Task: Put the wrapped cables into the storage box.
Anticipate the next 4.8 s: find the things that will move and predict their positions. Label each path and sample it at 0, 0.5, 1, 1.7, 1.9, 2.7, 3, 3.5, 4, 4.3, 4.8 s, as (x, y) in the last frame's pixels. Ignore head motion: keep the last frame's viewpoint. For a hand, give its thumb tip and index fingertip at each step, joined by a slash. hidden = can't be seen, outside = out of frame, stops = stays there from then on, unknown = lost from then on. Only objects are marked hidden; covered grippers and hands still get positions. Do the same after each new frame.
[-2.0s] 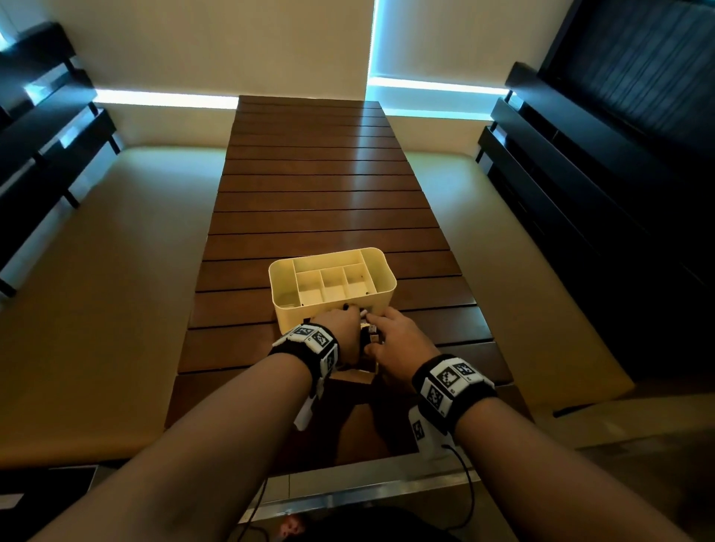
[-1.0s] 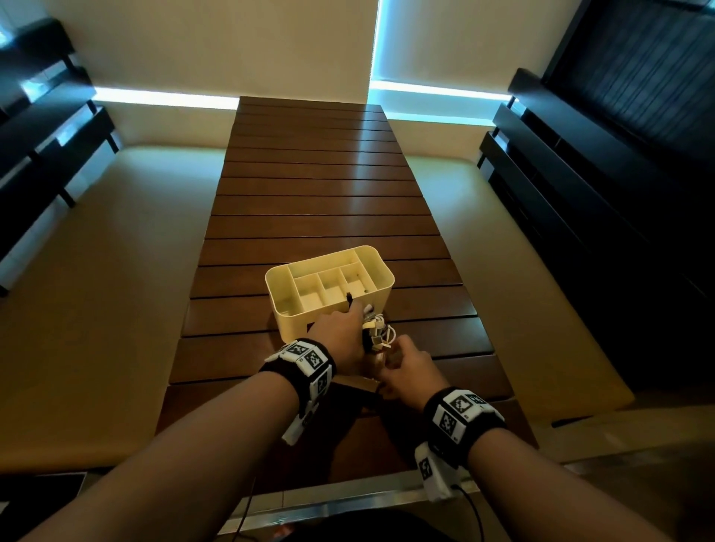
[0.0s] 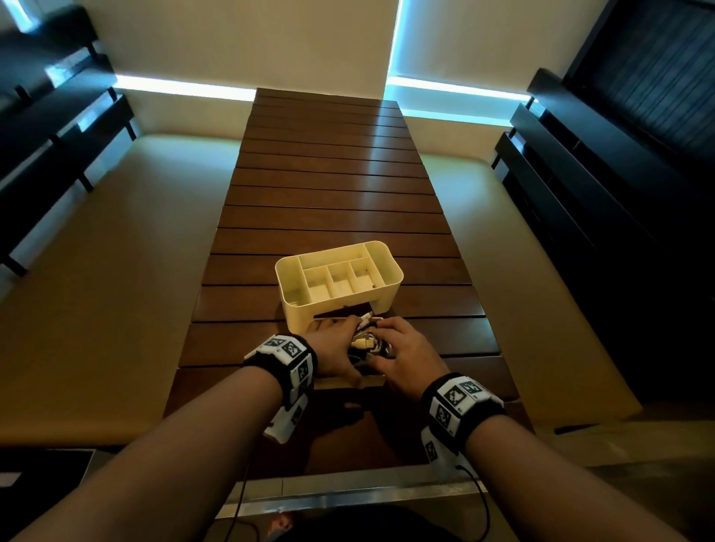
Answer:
small beige drawer: (351, 358) (347, 356) (349, 345) (342, 356) (345, 355) (345, 345) stops
bunch of wrapped black and white cables: (366, 341) (368, 344) (357, 342) (350, 347) (348, 351) (348, 343) (350, 343) stops
left hand: (365, 380)/(361, 322) (364, 371)/(362, 319) (369, 375)/(352, 317) (340, 361)/(333, 342) (341, 362)/(332, 339) (350, 371)/(342, 330) (348, 368)/(343, 331) (347, 367)/(343, 329) (348, 365)/(351, 325) stops
right hand: (368, 358)/(369, 329) (361, 379)/(352, 346) (358, 352)/(351, 344) (345, 358)/(341, 339) (352, 358)/(339, 334) (355, 372)/(350, 341) (372, 384)/(354, 358) (361, 363)/(364, 366) (358, 359)/(364, 351) (355, 366)/(362, 366) (366, 294)/(355, 279)

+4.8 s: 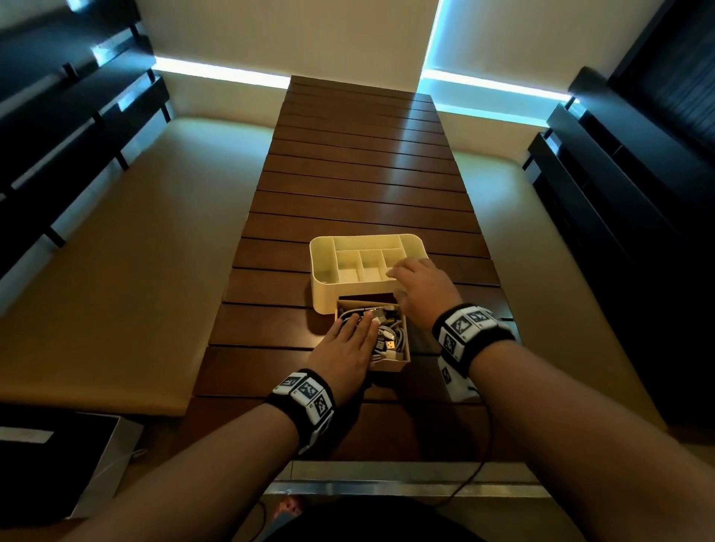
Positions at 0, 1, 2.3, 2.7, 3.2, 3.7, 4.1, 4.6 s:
cream compartment storage box: (368, 268) (378, 290) (378, 290) (378, 290) (378, 290) (379, 292) stops
bunch of wrapped black and white cables: (382, 335) (385, 337) (379, 337) (381, 337) (378, 333) (370, 333) (369, 339) (367, 339)
left hand: (374, 357)/(376, 317) (380, 368)/(378, 322) (354, 372)/(366, 356) (376, 342)/(360, 341) (380, 346)/(370, 336) (367, 339)/(379, 280) (369, 326)/(376, 289) (366, 319)/(375, 290)
right hand: (397, 288)/(387, 272) (400, 357)/(396, 353) (402, 362)/(396, 362) (400, 362)/(393, 346) (387, 358)/(377, 352) (390, 366)/(379, 349) (390, 366)/(378, 351) (392, 361)/(381, 333)

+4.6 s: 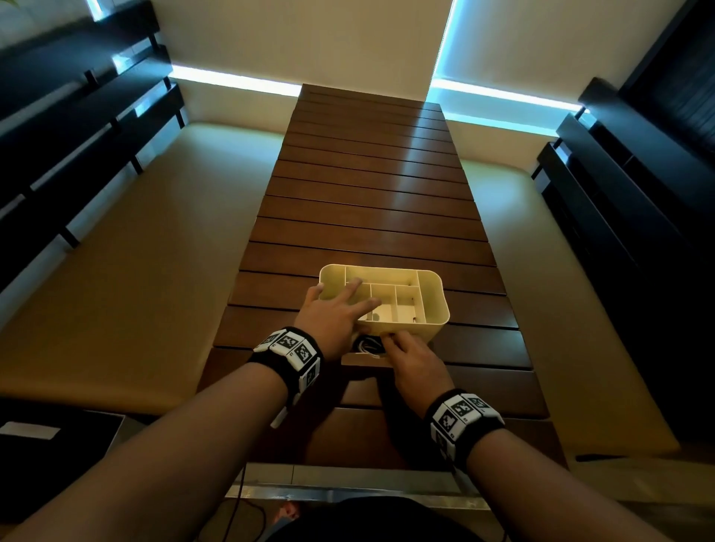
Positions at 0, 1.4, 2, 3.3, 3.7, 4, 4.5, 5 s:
small beige drawer: (370, 352) (380, 357) (379, 355) (379, 345) (378, 344) (379, 342) (381, 342) (375, 339)
bunch of wrapped black and white cables: (370, 344) (383, 350) (379, 350) hidden hidden hidden hidden hidden
left hand: (369, 324)/(379, 295) (372, 345)/(378, 306) (373, 338)/(379, 303) (371, 338)/(376, 299) (377, 336)/(377, 298) (382, 334)/(378, 298) (365, 338)/(371, 283) (353, 336)/(350, 276)
right hand: (395, 367)/(384, 339) (390, 357)/(400, 335) (394, 341)/(402, 335) (391, 340)/(406, 334) (385, 336)/(407, 325) (386, 342)/(407, 329) (399, 343)/(403, 308) (404, 341)/(413, 296)

